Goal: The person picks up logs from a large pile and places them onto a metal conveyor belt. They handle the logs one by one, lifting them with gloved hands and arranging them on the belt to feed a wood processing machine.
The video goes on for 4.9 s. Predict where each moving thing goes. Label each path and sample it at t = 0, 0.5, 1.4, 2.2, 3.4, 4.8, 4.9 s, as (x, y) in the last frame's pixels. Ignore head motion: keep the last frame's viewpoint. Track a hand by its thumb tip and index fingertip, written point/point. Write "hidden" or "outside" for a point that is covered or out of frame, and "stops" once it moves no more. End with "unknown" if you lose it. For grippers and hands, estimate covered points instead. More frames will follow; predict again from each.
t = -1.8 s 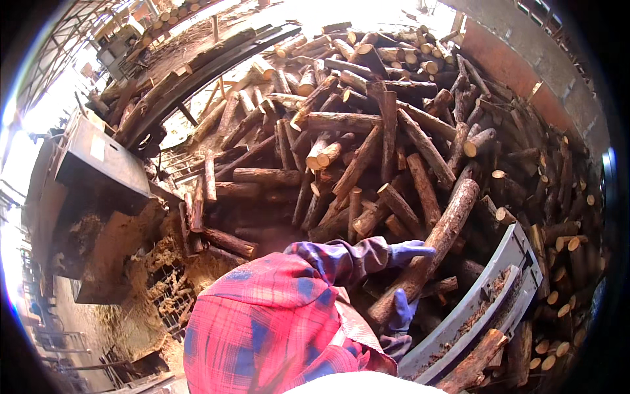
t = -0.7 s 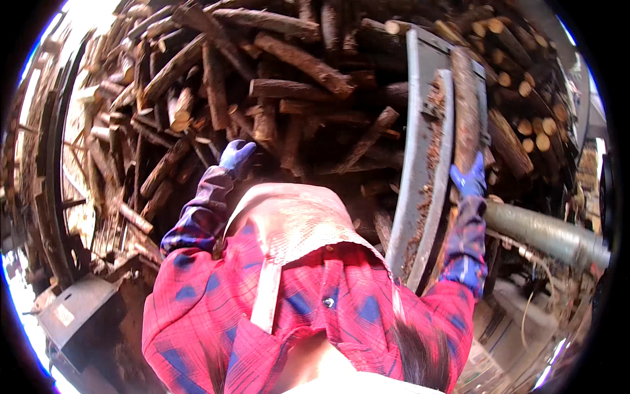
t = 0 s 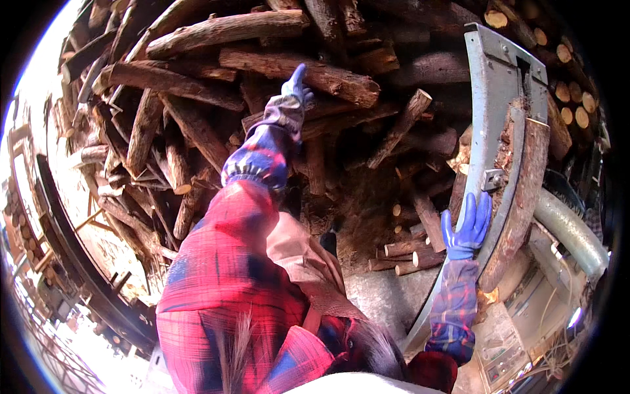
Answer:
thick reddish log: (300, 75) (302, 87) (425, 354) (528, 176) (453, 311) stops
smooth dark brown log: (305, 111) (305, 111) (305, 111) (305, 111) (327, 103) (527, 117) (533, 125)
left hand: (302, 70)/(302, 73) (286, 80)/(287, 75) (397, 254)/(450, 228) (295, 224)/(299, 219) (308, 125)/(306, 104) (327, 245)/(306, 219) (316, 236)/(297, 211)
right hand: (452, 210)/(473, 194) (454, 209)/(473, 194) (406, 305)/(397, 266) (511, 194)/(537, 172) (467, 204)/(485, 189) (512, 159)/(539, 140) (513, 168)/(538, 150)

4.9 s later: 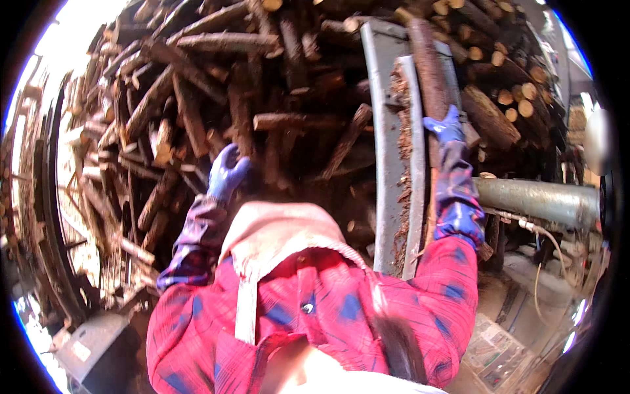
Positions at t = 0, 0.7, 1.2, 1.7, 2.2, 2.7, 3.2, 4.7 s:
smooth dark brown log: (431, 81) (447, 167) (447, 167) (447, 167) (447, 167) (447, 167) hidden hidden
rough-barked log: (300, 121) (300, 121) (281, 122) (279, 99) (491, 184) (462, 133) (429, 92) (405, 104)
left hand: (246, 159)/(236, 146) (271, 132)/(272, 114) (266, 133)/(275, 135) (248, 162)/(258, 151) (380, 234)/(398, 184) (388, 218)/(395, 175) (218, 191)/(214, 187) (199, 42)/(194, 38)
right hand: (425, 120)/(449, 105) (374, 161)/(379, 145) (374, 160)/(378, 143) (338, 143)/(357, 122) (413, 204)/(431, 175) (438, 159)/(441, 146) (422, 124)/(440, 112) (357, 97)/(372, 78)

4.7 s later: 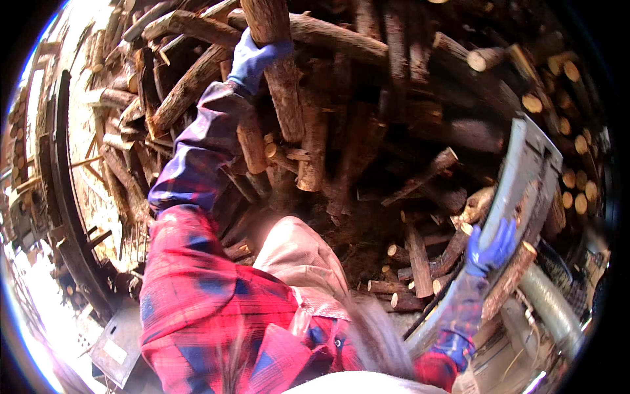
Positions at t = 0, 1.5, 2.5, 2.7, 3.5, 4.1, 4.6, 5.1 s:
brown bark log: (276, 59) (503, 263) (503, 263) (503, 263) (503, 263) hidden hidden hidden
reddish-brown log: (248, 128) (248, 128) (248, 140) (275, 172) (546, 231) (542, 204) (520, 233) (520, 233)
left hand: (288, 45)/(276, 30) (296, 199)/(291, 199) (253, 146)/(235, 131) (264, 194)/(263, 165) (429, 302)/(453, 292) (289, 241)/(270, 223) (304, 126)/(286, 121) (310, 113)/(291, 99)
right hand: (476, 226)/(502, 217) (469, 238)/(495, 226) (456, 228)/(480, 216) (364, 220)/(392, 179) (548, 251)/(552, 224) (513, 234)/(539, 227) (462, 230)/(482, 211) (465, 229)/(468, 214)

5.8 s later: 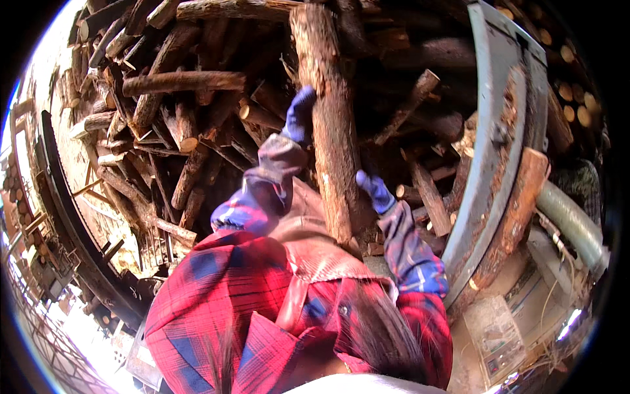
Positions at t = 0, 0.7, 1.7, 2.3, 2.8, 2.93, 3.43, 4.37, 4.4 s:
thick knotted log: (327, 118) (534, 184) (522, 187) (522, 187) (522, 187) (522, 187) (522, 187) hidden hidden
dark scaly log: (184, 82) (184, 82) (184, 82) (191, 96) (251, 70) (311, 103) (564, 85) (534, 108) (534, 108)
left hand: (306, 98)/(311, 86) (549, 121)/(543, 104) (224, 130)/(226, 139) (173, 87)/(176, 98) (241, 64)/(244, 56) (274, 64)/(281, 64) (402, 131)/(401, 112) (255, 42)/(262, 46) (254, 36)/(259, 40)
right hand: (357, 176)/(355, 152) (517, 216)/(515, 176) (416, 181)/(429, 165) (362, 200)/(372, 188) (315, 168)/(328, 118) (328, 196)/(336, 140) (553, 115)/(563, 92) (464, 108)/(484, 83) (465, 107)/(484, 82)

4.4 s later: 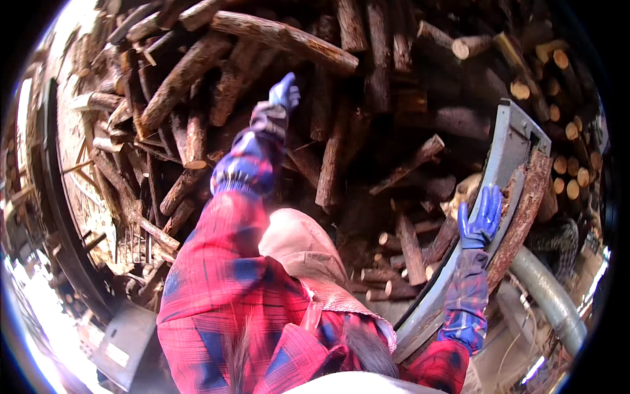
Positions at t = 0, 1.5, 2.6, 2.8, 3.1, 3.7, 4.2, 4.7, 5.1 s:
grey-brown bark log: (287, 39) (525, 213) (523, 215) (523, 215) (523, 215) (523, 215) (523, 215) (523, 215) hidden
flaky-barked log: (321, 98) (321, 98) (321, 98) (321, 98) (323, 80) (332, 132) (398, 252) (501, 295) (526, 201)
left hand: (292, 75)/(294, 79) (505, 259)/(512, 218) (291, 170)/(290, 168) (312, 126)/(301, 126) (334, 80)/(312, 75) (319, 129)/(328, 128) (386, 182)/(406, 183) (512, 265)/(520, 230) (419, 231)/(410, 197)
right hand: (465, 203)/(488, 188) (458, 249)/(499, 241) (460, 192)/(481, 169) (462, 191)/(480, 170) (462, 195)/(478, 176) (463, 190)/(478, 173) (397, 275)/(380, 246) (476, 303)/(486, 273) (498, 227)/(527, 215)

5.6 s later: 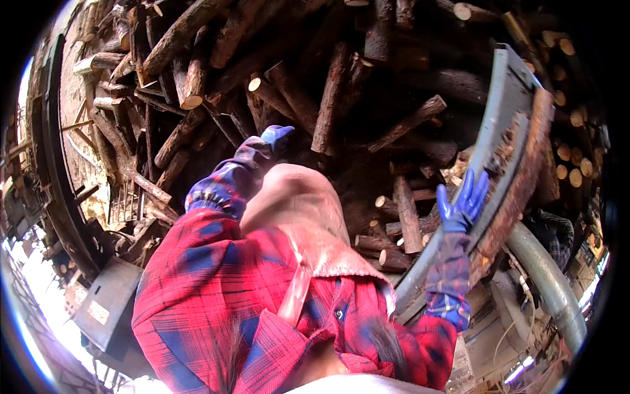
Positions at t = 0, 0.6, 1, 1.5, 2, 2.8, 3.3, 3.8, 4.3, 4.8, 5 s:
slender reddish log: (331, 97) (333, 92) (343, 129) (499, 175) (527, 100) (499, 163) stops
short thin log: (274, 101) (274, 101) (274, 101) (274, 101) (274, 101) (274, 101) (270, 101) (271, 142) (343, 248) (502, 312) (472, 277)
left hand: (293, 126)/(292, 135) (344, 93)/(335, 90) (335, 125)/(343, 124) (498, 188)/(503, 151) (329, 181)/(325, 167) (260, 124)/(254, 125) (270, 92)/(257, 87) (271, 145)/(256, 131) (353, 293)/(366, 281) (428, 326)/(454, 296) (416, 310)/(425, 280)
right hand: (449, 187)/(474, 172) (454, 194)/(470, 180) (452, 187)/(470, 172) (449, 199)/(482, 172) (514, 134)/(538, 130) (462, 170)/(489, 159) (463, 165)/(492, 152) (453, 165)/(484, 158) (350, 228)/(328, 234) (447, 332)/(483, 309) (437, 288)/(454, 275)

